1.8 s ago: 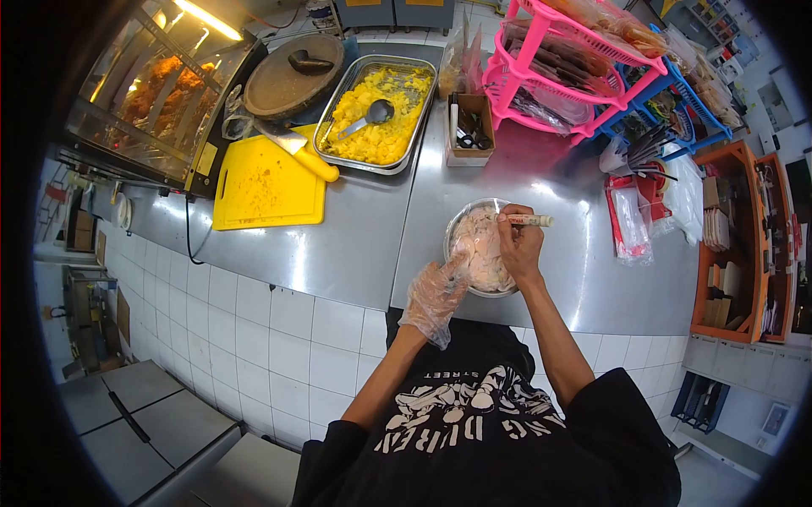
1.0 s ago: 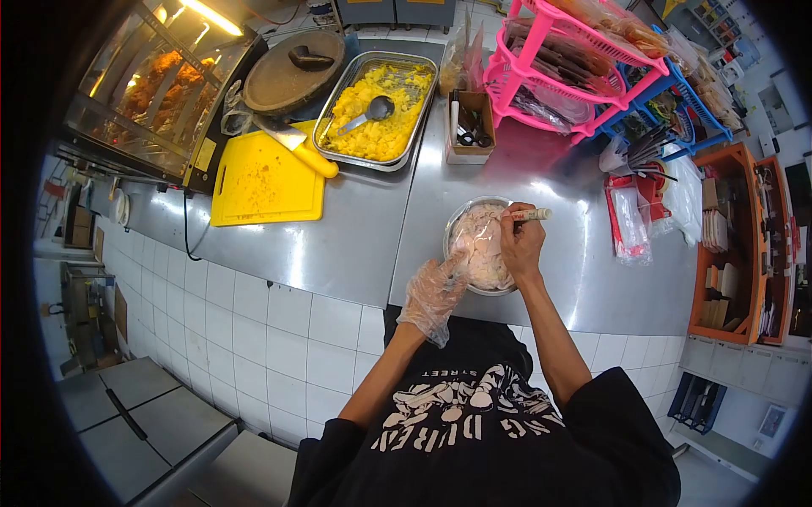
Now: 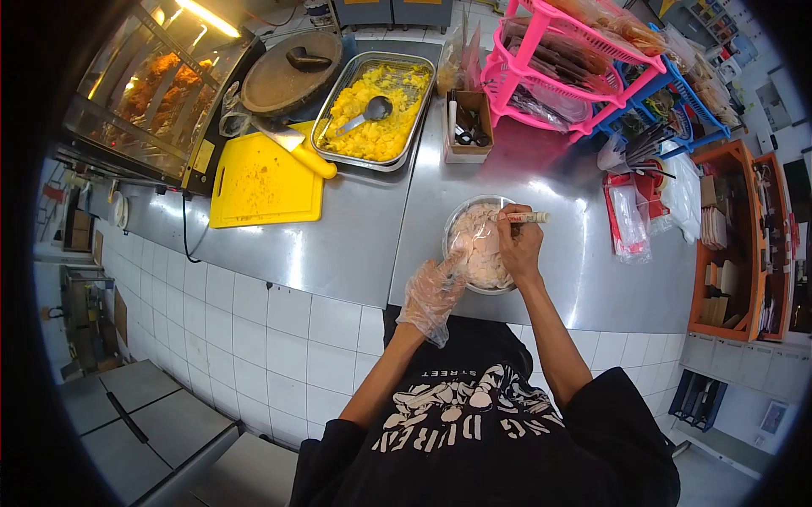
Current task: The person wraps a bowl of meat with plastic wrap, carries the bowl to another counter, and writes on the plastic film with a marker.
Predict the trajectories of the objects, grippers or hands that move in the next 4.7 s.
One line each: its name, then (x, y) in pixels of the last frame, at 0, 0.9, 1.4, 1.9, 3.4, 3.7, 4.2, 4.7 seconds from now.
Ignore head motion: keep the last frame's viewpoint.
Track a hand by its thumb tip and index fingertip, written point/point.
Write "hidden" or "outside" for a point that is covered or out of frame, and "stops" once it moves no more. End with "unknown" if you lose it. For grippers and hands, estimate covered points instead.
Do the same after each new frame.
white marker pen: (524, 217) (517, 218) (518, 216) (520, 215) (508, 217) (519, 220) (505, 216) (507, 217)
right hand: (502, 214)/(503, 217) (489, 211)/(493, 209) (491, 212)/(495, 211) (495, 210)/(497, 208) (484, 214)/(487, 212) (490, 212)/(493, 210) (480, 214)/(483, 212) (482, 218)/(484, 215)

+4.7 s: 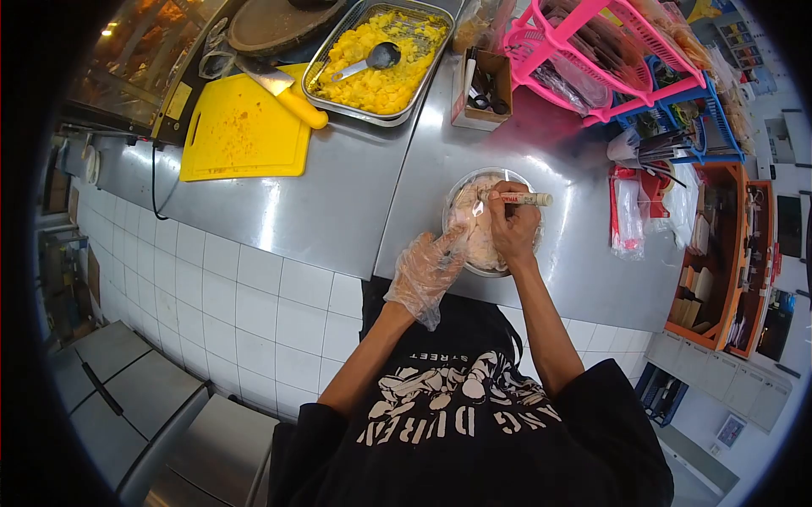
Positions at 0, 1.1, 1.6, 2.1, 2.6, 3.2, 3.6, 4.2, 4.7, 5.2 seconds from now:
white marker pen: (520, 198) (556, 196) (553, 196) (550, 194) (551, 194) (557, 198) (557, 196) (570, 213) (531, 238) (587, 214)
right hand: (493, 194)/(495, 192) (532, 186)/(532, 184) (530, 186)/(530, 184) (527, 185)/(528, 186) (528, 185)/(529, 186) (534, 189)/(533, 189) (536, 187)/(535, 189) (546, 197)/(549, 195) (505, 228)/(513, 223) (571, 218)/(571, 219)

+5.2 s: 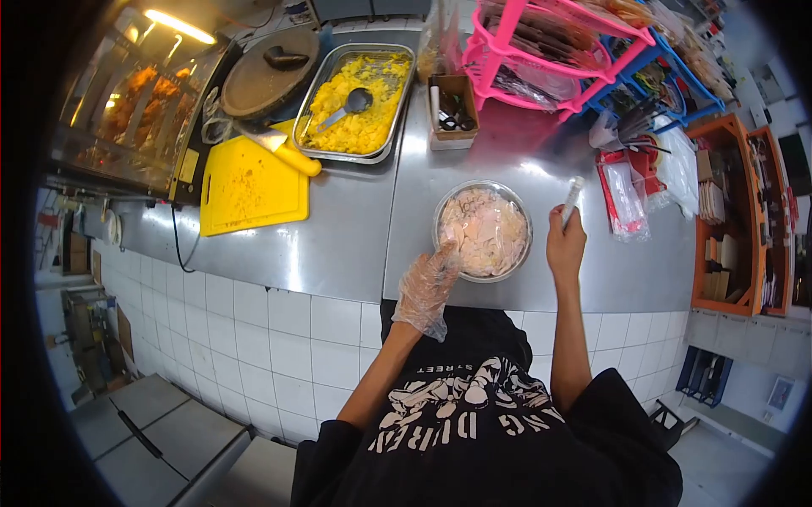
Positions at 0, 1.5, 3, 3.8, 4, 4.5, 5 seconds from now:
white marker pen: (570, 204) (541, 219) (541, 219) (534, 219) (547, 214) (525, 250) (515, 256)
right hand: (553, 211)/(556, 213) (493, 354)/(488, 347) (554, 274)/(588, 261) (540, 247)/(548, 232) (544, 246)/(547, 236) (507, 242)/(514, 234) (502, 241)/(507, 232)

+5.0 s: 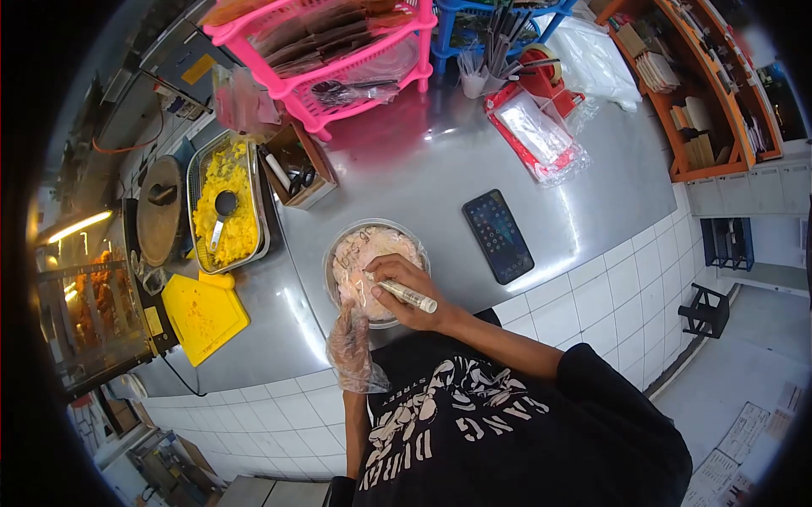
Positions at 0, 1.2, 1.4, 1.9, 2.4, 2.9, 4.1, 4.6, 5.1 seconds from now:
white marker pen: (405, 294) (525, 228) (532, 235) (538, 234) (422, 272) (416, 260) (428, 252) (420, 256) (429, 247)
right hand: (377, 292)/(377, 281) (513, 223)/(528, 207) (521, 228)/(532, 214) (507, 220)/(512, 214) (387, 275)/(392, 262) (380, 269)/(384, 261) (395, 260)/(399, 255) (388, 259)/(391, 254) (392, 255)/(396, 249)

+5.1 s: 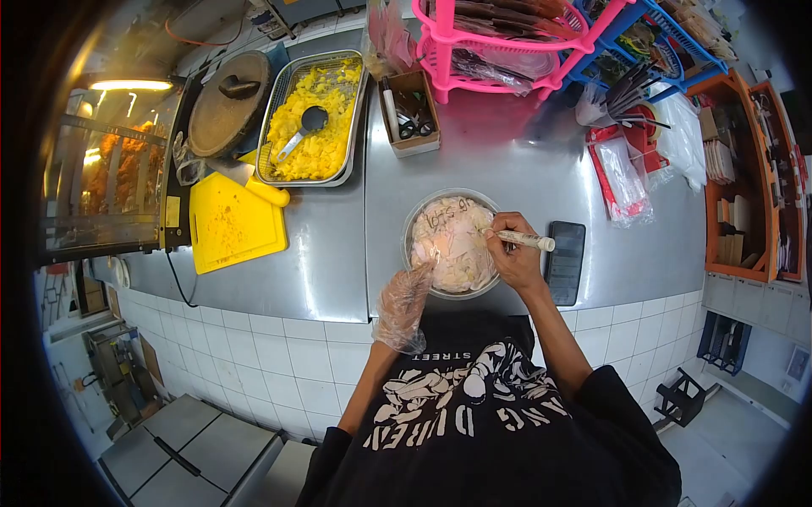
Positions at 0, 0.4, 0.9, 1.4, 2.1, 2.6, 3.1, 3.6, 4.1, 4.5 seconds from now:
white marker pen: (521, 238) (517, 237) (517, 236) (523, 233) (532, 237) (538, 237) (530, 237) (539, 232) (550, 238) (498, 271)
right hand: (488, 233)/(496, 228) (488, 238)/(493, 234) (488, 235)/(493, 231) (491, 229)/(499, 225) (497, 229)/(504, 227) (502, 228)/(509, 228) (500, 230)/(506, 228) (506, 224)/(513, 222) (512, 228)/(519, 226) (471, 261)/(479, 255)

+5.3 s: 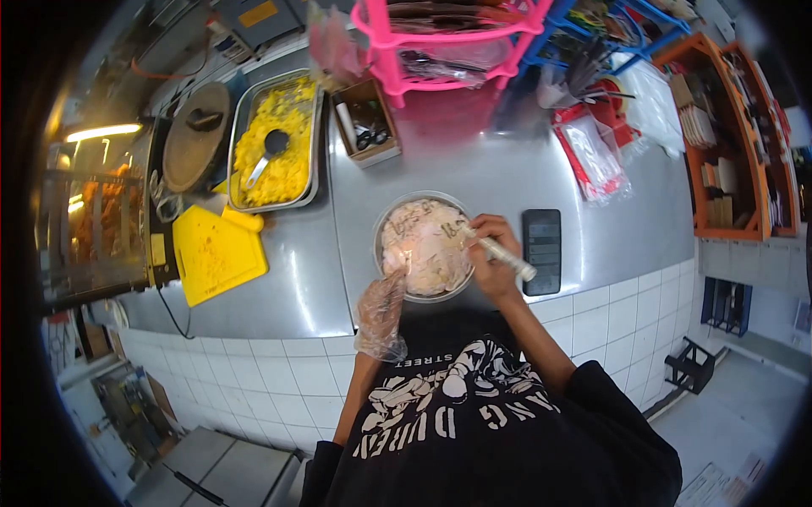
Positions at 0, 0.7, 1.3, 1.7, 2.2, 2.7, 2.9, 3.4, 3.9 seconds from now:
white marker pen: (501, 253) (472, 267) (465, 277) (468, 274) (476, 277) (478, 278) (478, 276) (474, 276) (479, 271)
right hand: (472, 242)/(477, 235) (439, 261)/(448, 254) (436, 270)/(445, 266) (439, 265)/(447, 261) (444, 267)/(455, 264) (446, 267)/(455, 263) (447, 264)/(455, 260) (444, 267)/(452, 264) (448, 260)/(457, 257)

